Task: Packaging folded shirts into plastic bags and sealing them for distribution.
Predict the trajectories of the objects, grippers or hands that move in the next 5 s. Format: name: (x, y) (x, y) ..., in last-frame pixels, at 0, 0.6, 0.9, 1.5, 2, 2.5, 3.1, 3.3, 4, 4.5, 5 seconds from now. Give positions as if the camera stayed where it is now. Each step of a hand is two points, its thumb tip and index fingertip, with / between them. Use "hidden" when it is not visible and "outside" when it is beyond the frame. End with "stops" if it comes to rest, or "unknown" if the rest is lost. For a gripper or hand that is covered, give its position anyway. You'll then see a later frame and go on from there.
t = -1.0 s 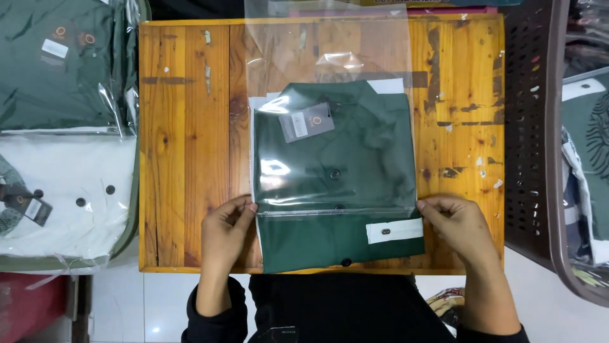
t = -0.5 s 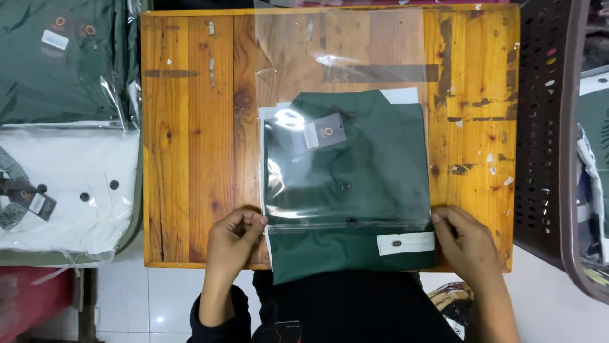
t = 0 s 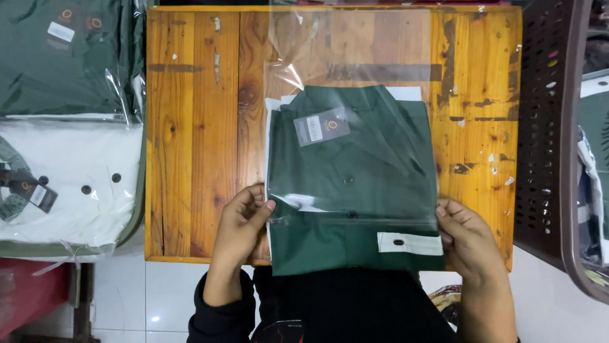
folded dark green shirt: (352, 181) (352, 185) (356, 191) (355, 141) (353, 98) (348, 116) (348, 122) (347, 121) (348, 138) (344, 147) (342, 176)
clear plastic bag: (350, 112) (348, 125) (354, 138) (353, 91) (349, 58) (341, 79) (339, 78) (339, 77) (342, 103) (331, 115) (328, 136)
left hand: (273, 203)/(274, 192) (267, 212)/(270, 226) (279, 230)/(275, 233) (307, 189)/(279, 145) (312, 176)/(278, 116) (308, 205)/(283, 148) (329, 171)/(340, 147) (325, 170)/(339, 147) (281, 166)/(250, 137) (312, 203)/(281, 170) (259, 204)/(257, 190)
right hand: (436, 211)/(431, 215) (435, 207)/(433, 205) (443, 218)/(443, 214) (372, 201)/(396, 145) (375, 171)/(402, 120) (392, 198)/(394, 156) (339, 215)/(332, 182) (328, 178)/(323, 149) (325, 201)/(315, 160) (338, 203)/(329, 179) (440, 192)/(431, 197)

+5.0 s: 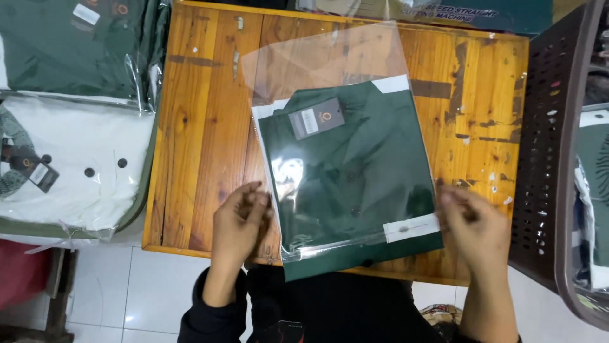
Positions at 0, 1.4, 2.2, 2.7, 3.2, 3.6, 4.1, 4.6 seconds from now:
folded dark green shirt: (349, 179) (346, 135) (346, 130) (345, 132) (344, 76) (344, 107) (340, 112) (340, 125)
clear plastic bag: (339, 139) (345, 112) (344, 117) (344, 119) (343, 73) (343, 104) (341, 117) (341, 131)
left hand: (265, 201)/(264, 187) (261, 190)/(259, 204) (283, 215)/(262, 179) (277, 221)/(273, 193) (279, 157)/(290, 135) (277, 181)/(285, 159) (265, 197)/(260, 184) (267, 213)/(258, 195)
right hand: (443, 202)/(434, 207) (440, 192)/(438, 208) (436, 202)/(441, 181) (417, 221)/(422, 187) (387, 165)/(384, 133) (404, 187)/(408, 156) (412, 196)/(416, 178) (429, 213)/(429, 193)

